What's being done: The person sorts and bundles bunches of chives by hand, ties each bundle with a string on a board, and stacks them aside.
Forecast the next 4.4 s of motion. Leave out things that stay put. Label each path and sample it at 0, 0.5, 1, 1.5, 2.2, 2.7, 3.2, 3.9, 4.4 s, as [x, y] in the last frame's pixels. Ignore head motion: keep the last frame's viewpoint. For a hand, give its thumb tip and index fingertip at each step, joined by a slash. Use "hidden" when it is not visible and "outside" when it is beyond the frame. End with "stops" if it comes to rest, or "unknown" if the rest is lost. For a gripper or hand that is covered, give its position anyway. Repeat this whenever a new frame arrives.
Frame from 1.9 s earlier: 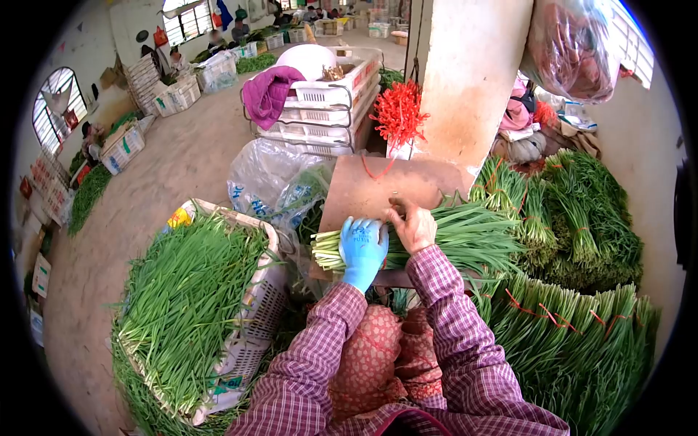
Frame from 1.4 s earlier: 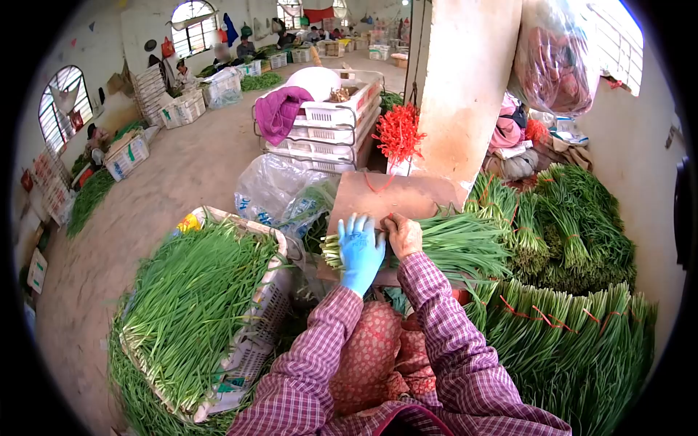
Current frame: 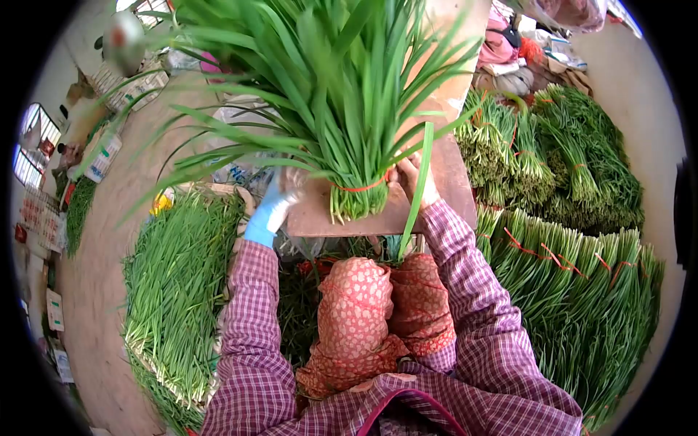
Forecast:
thick bundle of chives: [347, 104] [377, 89] [433, 181] [431, 177] [424, 174] [425, 176] [446, 166] [475, 313] [493, 266]
red string: [362, 187] [367, 154] [390, 172] [386, 181] [383, 178] [387, 190] [420, 201] [460, 323] [503, 249]
left hand: [309, 189]/[290, 149] [373, 123]/[372, 108] [377, 225]/[365, 156] [385, 214]/[372, 164] [381, 205]/[366, 171] [381, 195]/[373, 171] [406, 199]/[395, 152] [502, 295]/[512, 292] [413, 238]/[430, 208]
right hand: [395, 152]/[385, 154] [419, 146]/[404, 140] [394, 172]/[386, 177] [392, 138]/[383, 140] [371, 136]/[362, 140] [382, 225]/[373, 224] [425, 226]/[419, 208] [494, 322]/[506, 275] [518, 261]/[530, 248]

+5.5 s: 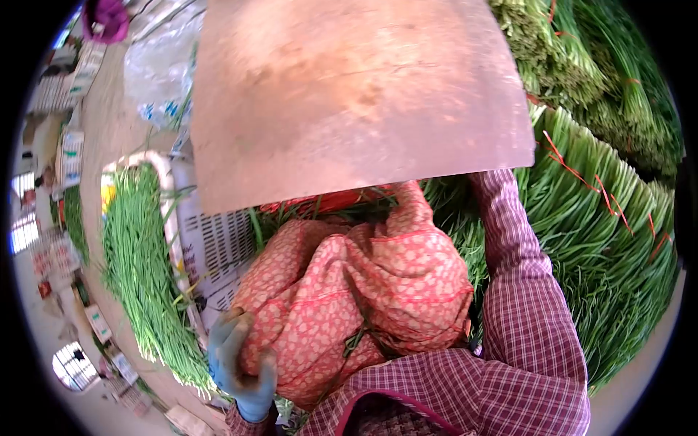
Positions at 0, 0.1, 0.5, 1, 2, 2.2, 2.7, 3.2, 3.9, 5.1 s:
red string: hidden hidden hidden [294, 199] [199, 333] [294, 187] [218, 231] stops
handful of chives: hidden hidden hidden hidden hidden hidden hidden [179, 358] [185, 349] [144, 366]
left hand: [267, 351]/[242, 324] [269, 353]/[242, 330] [267, 358]/[242, 341] [255, 358]/[233, 337] [249, 381]/[220, 372] [229, 386]/[213, 380] [186, 395]/[177, 395] [208, 403]/[201, 404] [199, 387]/[190, 380] [188, 370]/[167, 377]
right hand: [464, 139]/[471, 122] [428, 147]/[430, 133] [305, 194]/[302, 185] [291, 205]/[288, 190] [120, 80]/[142, 61] outside [167, 50]/[163, 23] [162, 362]/[158, 362] [197, 403]/[177, 379] [152, 379]/[132, 365]

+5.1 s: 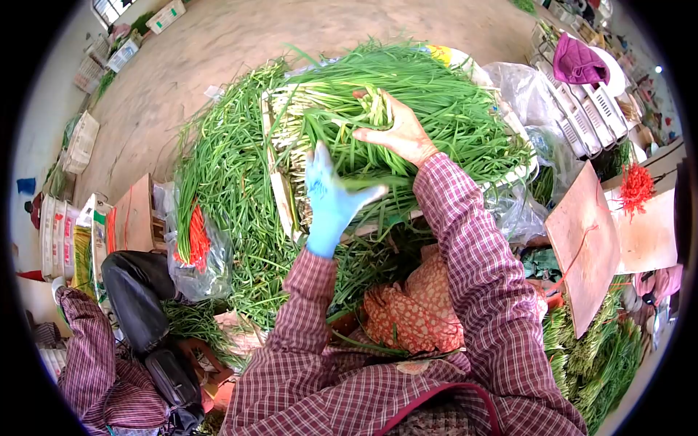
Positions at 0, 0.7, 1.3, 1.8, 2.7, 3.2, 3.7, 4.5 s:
handful of chives: [387, 131] [387, 130] [505, 72] [585, 218] [438, 243] [423, 239] [395, 224] [346, 235]
left hand: [384, 198]/[316, 149] [411, 170]/[369, 123] [407, 195]/[382, 146] [340, 133]/[336, 93] [424, 310]/[425, 293] [415, 301]/[418, 264] [380, 283]/[386, 265] [321, 289]/[333, 267]
right hand: [353, 134]/[355, 96] [357, 147]/[362, 94] [564, 16]/[548, 5] [650, 166]/[632, 106] [541, 210]/[491, 173] [439, 253]/[465, 203] [486, 230]/[465, 233] [494, 239]/[501, 213]

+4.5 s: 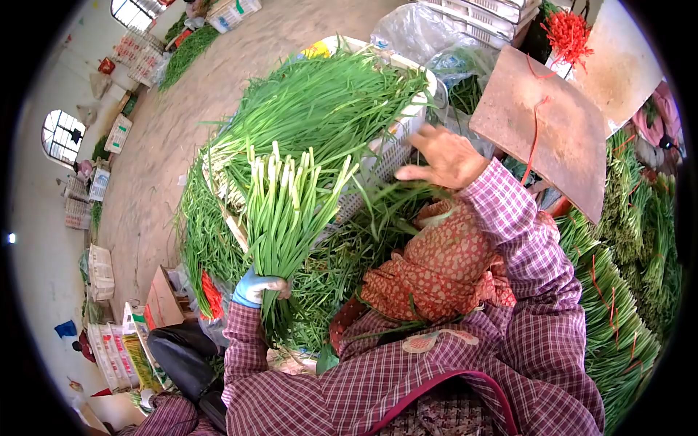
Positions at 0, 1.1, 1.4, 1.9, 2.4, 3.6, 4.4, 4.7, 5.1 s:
handful of chives: [284, 234] [280, 244] [289, 243] [286, 260] [306, 263] [325, 240] [322, 234] [306, 241] [310, 244]
left hand: [280, 284]/[289, 264] [277, 295]/[288, 272] [282, 293]/[291, 265] [276, 306]/[287, 279] [283, 317]/[300, 276] [308, 282]/[299, 252] [303, 274]/[289, 240] [288, 270]/[280, 233] [280, 274]/[286, 230]
right hand: [397, 169]/[406, 143] [394, 166]/[397, 153] [342, 221]/[348, 201] [387, 179]/[387, 160] [349, 214]/[342, 217] [386, 182]/[382, 161] [406, 133]/[402, 133] [381, 172]/[376, 160] [346, 202]/[340, 192]

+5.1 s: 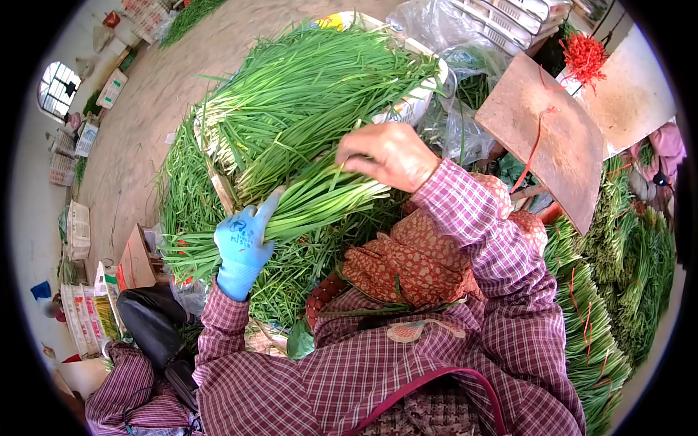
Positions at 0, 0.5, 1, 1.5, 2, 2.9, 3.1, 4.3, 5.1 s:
handful of chives: [300, 209] [284, 185] [291, 172] [285, 178] [280, 183] [286, 180] [291, 182] [272, 199] [277, 200]
left hand: [264, 239]/[277, 191] [260, 226]/[255, 185] [270, 210]/[260, 178] [261, 222]/[248, 187] [278, 233]/[271, 209] [278, 230]/[261, 197] [276, 229]/[259, 195] [274, 253]/[286, 236] [280, 261]/[299, 241]
right hand: [348, 167]/[343, 155] [386, 151]/[391, 139] [337, 170]/[357, 166] [402, 128]/[411, 125] [368, 134]/[372, 129] [336, 150]/[348, 138] [341, 161]/[356, 146] [354, 134]/[362, 126] [309, 181]/[320, 145]

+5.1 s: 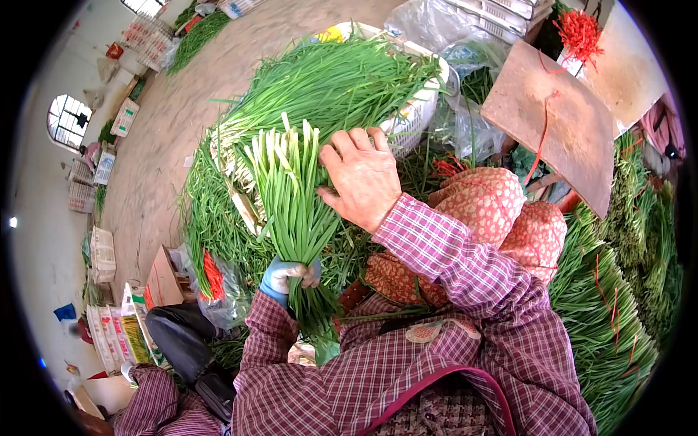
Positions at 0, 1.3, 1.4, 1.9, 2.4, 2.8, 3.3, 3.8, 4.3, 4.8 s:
handful of chives: [294, 213] [293, 231] [296, 230] [299, 218] [364, 178] [397, 195] [347, 211] [353, 220] [349, 215] [382, 230]
left hand: [301, 270]/[318, 251] [292, 286]/[305, 273] [294, 285]/[307, 272] [304, 258]/[319, 244] [389, 214]/[396, 210] [345, 252]/[361, 211] [275, 168]/[315, 115] [299, 167]/[312, 130] [301, 171]/[312, 117] [347, 171]/[346, 135]
right hand: [321, 192]/[328, 157] [425, 122]/[431, 114] [401, 133]/[407, 119] [362, 165]/[373, 161] [348, 153]/[339, 136] [382, 175]/[357, 153] [327, 225]/[323, 169] [347, 163]/[350, 149] [330, 164]/[347, 158] [278, 162]/[278, 137]

